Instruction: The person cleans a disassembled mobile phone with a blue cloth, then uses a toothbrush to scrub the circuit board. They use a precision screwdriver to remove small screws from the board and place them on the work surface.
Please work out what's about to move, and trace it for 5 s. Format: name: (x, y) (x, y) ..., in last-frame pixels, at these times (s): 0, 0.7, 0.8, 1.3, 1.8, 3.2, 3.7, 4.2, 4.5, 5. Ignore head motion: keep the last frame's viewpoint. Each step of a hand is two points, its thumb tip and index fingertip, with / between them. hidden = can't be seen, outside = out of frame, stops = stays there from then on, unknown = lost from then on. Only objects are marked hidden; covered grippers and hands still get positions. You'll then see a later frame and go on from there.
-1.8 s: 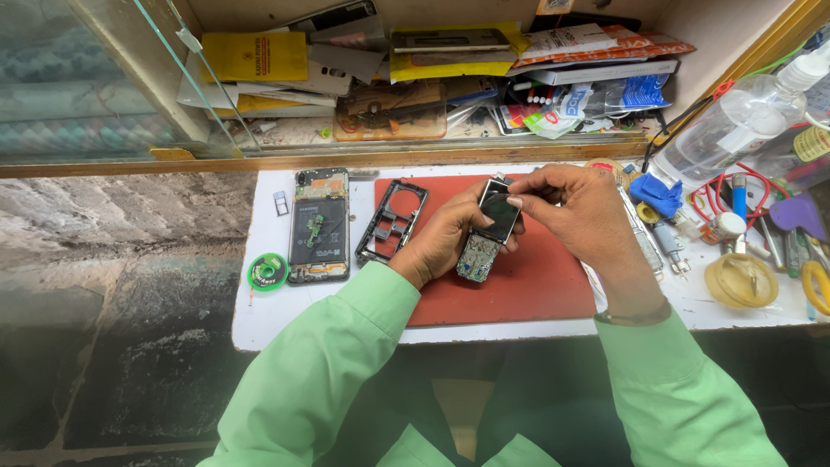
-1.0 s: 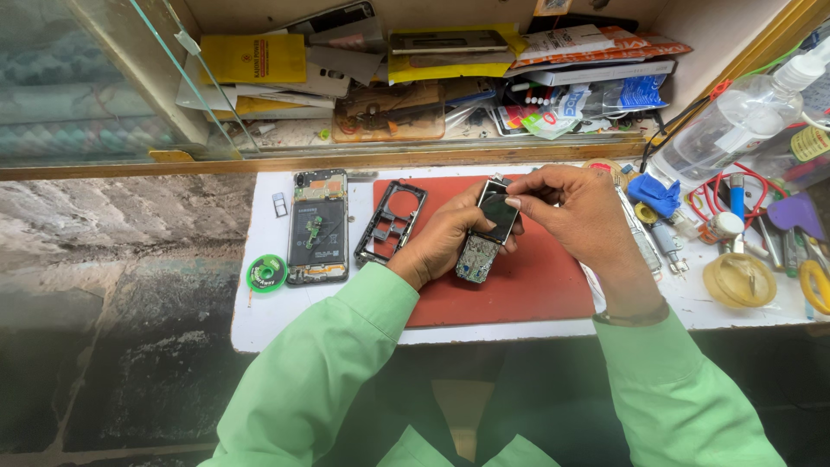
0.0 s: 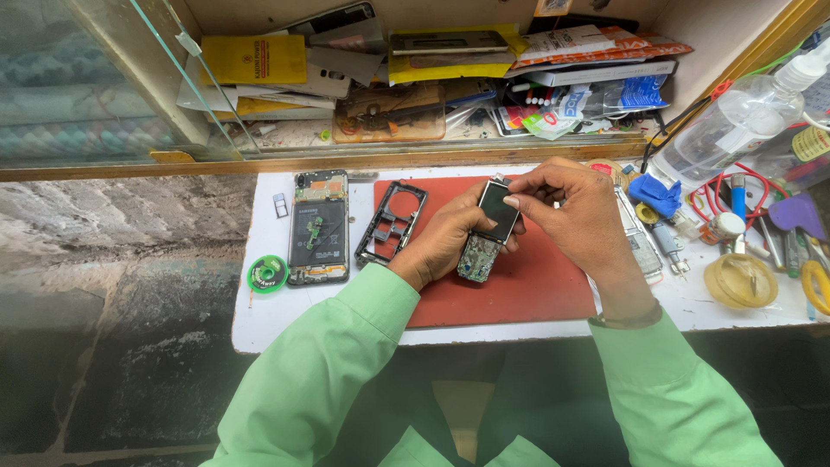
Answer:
phone circuit board with screen: (488, 231) (489, 230) (490, 230) (490, 231) (487, 228) (512, 212) (517, 228) (517, 222) (517, 228) (510, 238)
left hand: (488, 221)/(513, 196) (487, 220)/(514, 193) (487, 221)/(515, 193) (486, 222)/(515, 194) (485, 217)/(509, 184) (516, 410)/(557, 387) unknown
right hand: (512, 203)/(514, 188) (510, 198)/(513, 179) (510, 199)/(513, 176) (509, 201)/(518, 161) (523, 196)/(512, 184) (525, 205)/(523, 186) (520, 212)/(524, 188) (520, 204)/(526, 180) (521, 212)/(526, 187) (516, 221)/(518, 197)

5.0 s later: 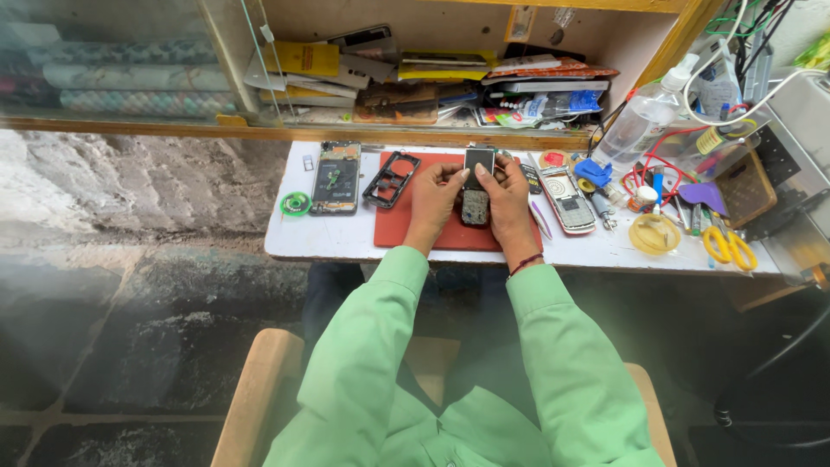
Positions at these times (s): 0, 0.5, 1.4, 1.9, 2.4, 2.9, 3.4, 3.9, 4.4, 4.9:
right hand: (481, 168)/(484, 155) (484, 172)/(487, 153) (492, 165)/(497, 158) (492, 165)/(499, 163) (493, 166)/(493, 167) (500, 164)/(501, 165) (486, 174)/(495, 165) (487, 170)/(488, 166) stops

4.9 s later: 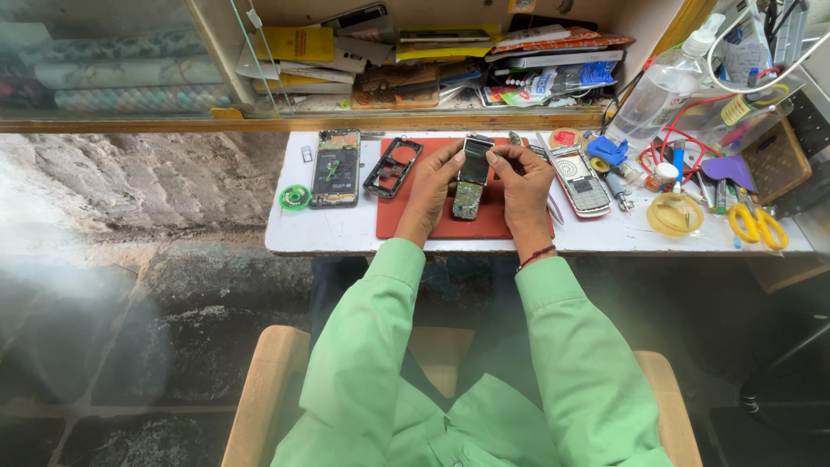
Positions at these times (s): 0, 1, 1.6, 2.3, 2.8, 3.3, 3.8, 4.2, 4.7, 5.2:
left hand: (462, 154)/(468, 140) (468, 172)/(466, 142) stops

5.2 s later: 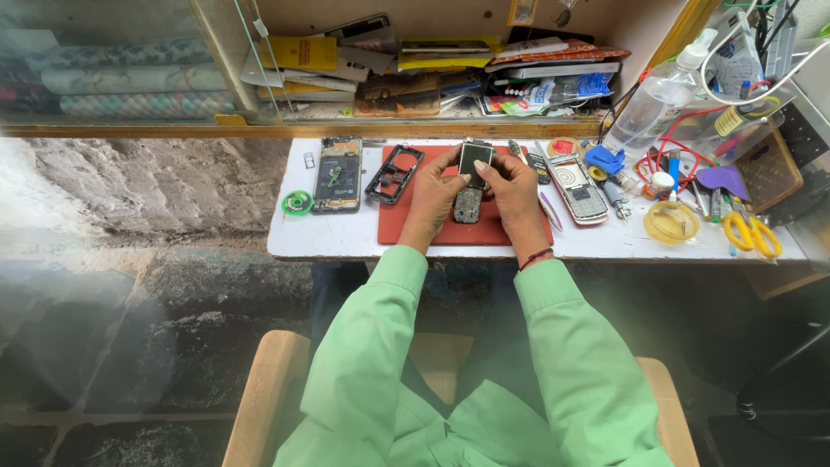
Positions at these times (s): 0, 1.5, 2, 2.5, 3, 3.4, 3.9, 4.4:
left hand: (467, 176)/(463, 145) (465, 156)/(464, 146) (466, 155)/(463, 144) (475, 170)/(469, 144) stops
right hand: (479, 164)/(479, 164) (478, 164)/(478, 163) (479, 164)/(479, 162) (479, 156)/(480, 162) (481, 150)/(480, 164) (492, 151)/(480, 159) (486, 151)/(481, 168) (477, 147)/(479, 165)

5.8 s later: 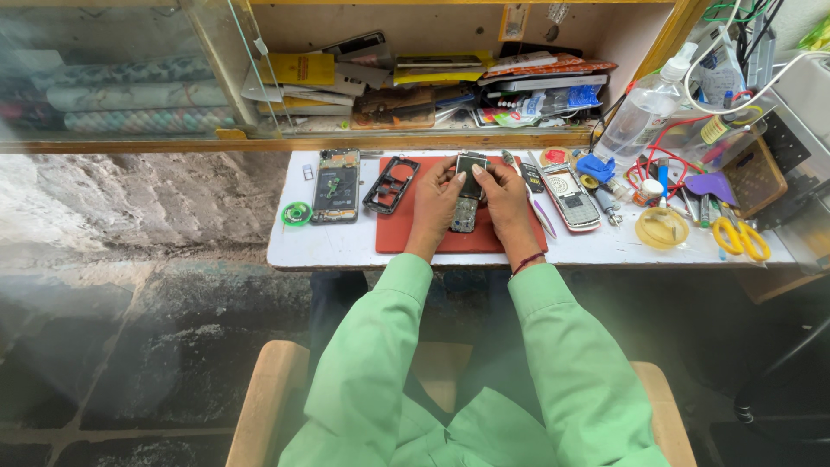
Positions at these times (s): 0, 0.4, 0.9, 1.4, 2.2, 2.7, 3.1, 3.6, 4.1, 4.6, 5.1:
right hand: (477, 169)/(473, 177) (480, 167)/(474, 173) (465, 181)/(465, 166) (467, 183)/(461, 166) (486, 182)/(470, 161) (475, 181)/(470, 164) (474, 181)/(472, 168) (474, 176)/(475, 169) (474, 174)/(475, 169) (482, 162)/(476, 173) (467, 167)/(472, 161)

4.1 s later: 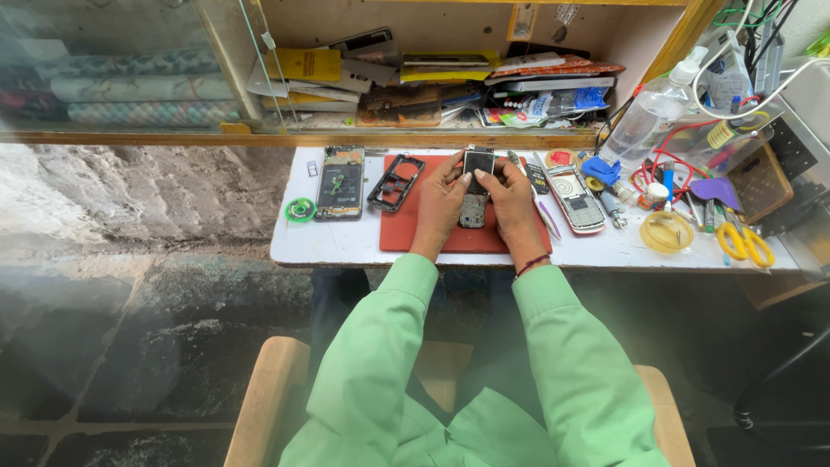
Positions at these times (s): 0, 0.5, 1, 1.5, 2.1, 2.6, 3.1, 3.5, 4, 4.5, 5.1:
left hand: (469, 176)/(466, 150) (470, 175)/(466, 150) (469, 175)/(466, 149) (470, 176)/(467, 151) (464, 173)/(459, 149) (457, 168)/(458, 150) (464, 181)/(455, 149) (465, 183)/(457, 149) (473, 201)/(459, 150) (469, 197)/(455, 147) (464, 182)/(453, 157)
right hand: (480, 173)/(480, 167) (488, 160)/(482, 171) (473, 166)/(477, 159) (488, 153)/(476, 168) (480, 172)/(474, 161) (493, 177)/(479, 165) (483, 194)/(486, 183) (475, 197)/(482, 188) (479, 196)/(486, 195) (477, 204)/(481, 201) (474, 227)/(477, 224)

